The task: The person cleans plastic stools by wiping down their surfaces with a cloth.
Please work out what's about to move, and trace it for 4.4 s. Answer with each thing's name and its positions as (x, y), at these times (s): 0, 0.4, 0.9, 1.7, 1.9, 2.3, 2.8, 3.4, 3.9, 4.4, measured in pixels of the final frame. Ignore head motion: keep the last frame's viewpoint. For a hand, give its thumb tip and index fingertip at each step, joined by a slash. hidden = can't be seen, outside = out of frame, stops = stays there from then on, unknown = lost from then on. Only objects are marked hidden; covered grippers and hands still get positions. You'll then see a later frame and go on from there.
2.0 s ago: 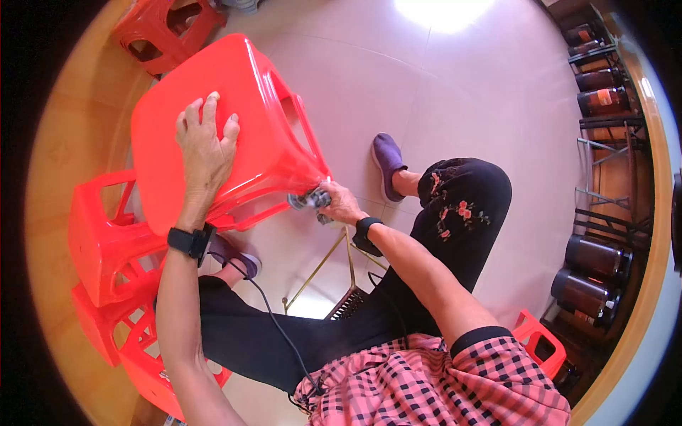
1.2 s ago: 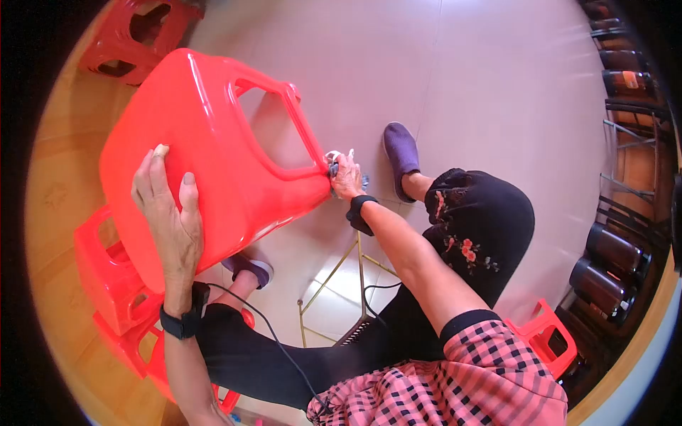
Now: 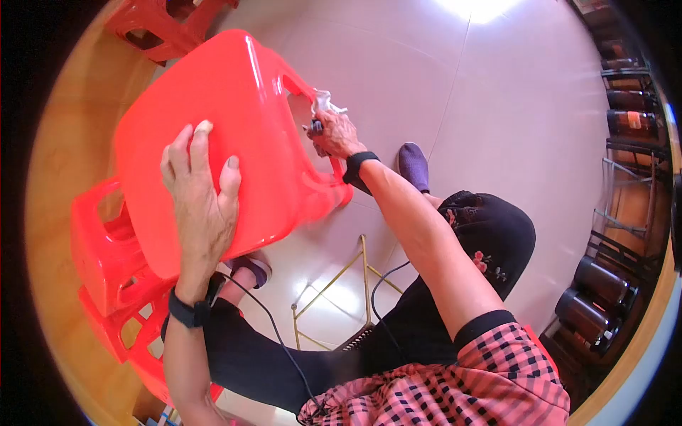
grey and white striped cloth: (322, 114) (350, 169) (346, 202) (269, 242) (267, 254) (261, 286) (280, 264) (242, 254) (249, 251) (260, 234)
left hand: (227, 158)/(206, 122) (233, 153)/(206, 120) (227, 150)/(201, 118) (237, 142)/(213, 118) (217, 169)/(199, 147) (277, 289)/(216, 261) (274, 275)/(264, 254) (215, 246)/(211, 244) (228, 252)/(237, 260) (248, 229)/(245, 233)
right hand: (308, 130)/(316, 118) (341, 159)/(349, 154) (357, 190)/(351, 198) (288, 212)/(264, 217) (276, 225)/(261, 229) (262, 267)/(247, 271) (210, 180)/(229, 170) (226, 179)/(234, 174) stops

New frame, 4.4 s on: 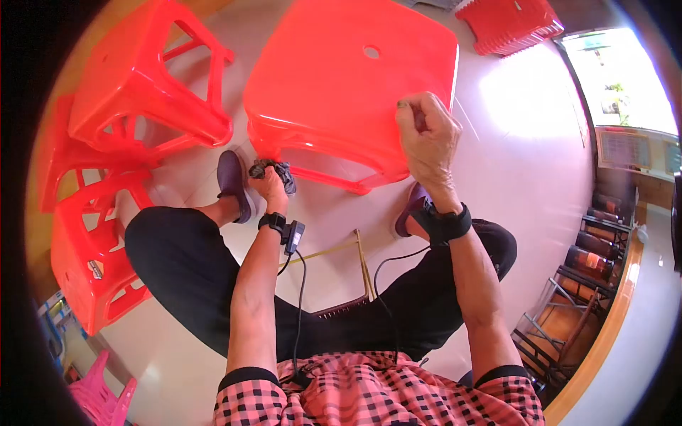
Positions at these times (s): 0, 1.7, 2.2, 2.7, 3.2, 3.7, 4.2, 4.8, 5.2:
grey and white striped cloth: (274, 174) (321, 189) (295, 173) (346, 190) (249, 163) (266, 167) (354, 199) (344, 193) (367, 187)
left hand: (270, 162)/(258, 164) (289, 178)/(290, 179) (269, 158)/(271, 166) (324, 176)/(329, 175) (236, 148)/(238, 151) (251, 155)/(255, 155) (355, 186)/(354, 187) (347, 175)/(349, 171) (357, 165)/(364, 158)
right hand: (401, 104)/(405, 106) (404, 106)/(408, 107) (380, 98)/(386, 100) (382, 97)/(388, 98) (381, 99)/(386, 99) (382, 97)/(387, 98) (384, 90)/(391, 94) stops

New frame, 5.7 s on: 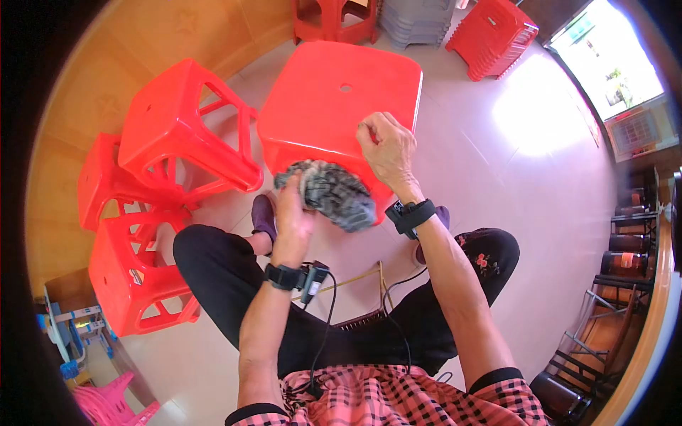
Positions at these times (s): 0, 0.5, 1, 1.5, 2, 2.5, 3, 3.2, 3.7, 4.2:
grey and white striped cloth: (330, 193) (277, 177) (286, 177) (293, 109) (294, 119) (306, 105) (312, 96) (311, 112) (316, 107) (343, 85)
left hand: (297, 168)/(304, 161) (263, 157)/(267, 154) (272, 153)/(277, 148) (296, 91)/(291, 80) (301, 112)/(290, 78) (320, 84)/(316, 55) (318, 88)/(314, 59) (323, 129)/(314, 83) (318, 114)/(328, 76) (351, 83)/(352, 53)

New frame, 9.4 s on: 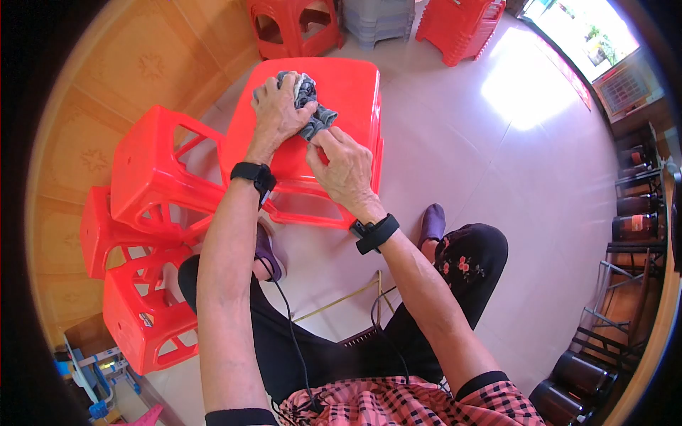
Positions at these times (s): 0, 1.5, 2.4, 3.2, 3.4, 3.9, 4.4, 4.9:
grey and white striped cloth: (303, 103) (302, 103) (302, 104) (297, 105) (301, 133) (307, 151) (328, 82) (292, 93)
left hand: (311, 104)/(295, 72) (312, 101)/(295, 71) (312, 103)/(296, 72) (307, 104)/(297, 74) (312, 135)/(305, 99) (314, 149)/(309, 111) (332, 75)/(328, 49) (293, 87)/(292, 57)
right hand: (314, 144)/(321, 143) (313, 143)/(319, 143) (312, 141)/(319, 143) (328, 128)/(332, 128) (338, 122)/(339, 125) (334, 127)/(338, 130) (331, 136)/(333, 135) (332, 137)/(335, 137)

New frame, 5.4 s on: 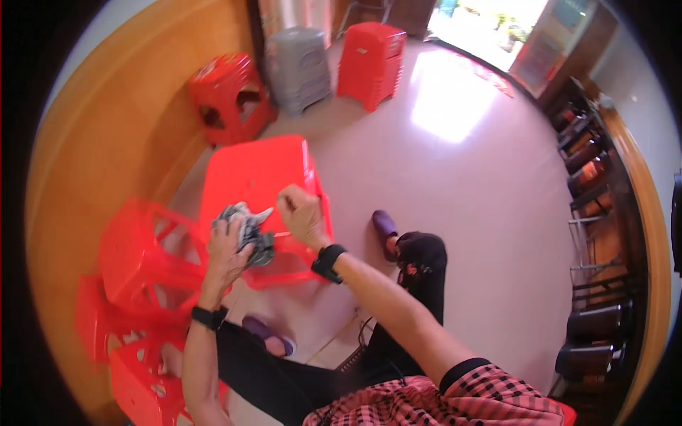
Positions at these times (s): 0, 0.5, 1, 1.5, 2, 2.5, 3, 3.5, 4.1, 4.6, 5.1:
grey and white striped cloth: (247, 232) (263, 201) (267, 210) (264, 212) (251, 155) (253, 175) (223, 151) (275, 151) (277, 201) (253, 148) (214, 190)
left hand: (248, 242)/(239, 214) (269, 195)/(262, 169) (266, 196)/(259, 178) (236, 202)/(226, 188) (237, 203)/(226, 190) (236, 205)/(224, 191) (238, 202)/(224, 187) (239, 199)/(223, 187) (245, 208)/(229, 196) (244, 212)/(229, 197) (246, 224)/(240, 214)
right hand: (283, 195)/(283, 197) (281, 194)/(283, 195) (277, 190)/(283, 185) (275, 197)/(277, 191) (255, 163)/(254, 152) (252, 204)/(235, 181) (218, 168)/(210, 149) (275, 167)/(274, 143) (284, 215)/(275, 193) (241, 152)/(249, 134) (218, 207)/(209, 189)

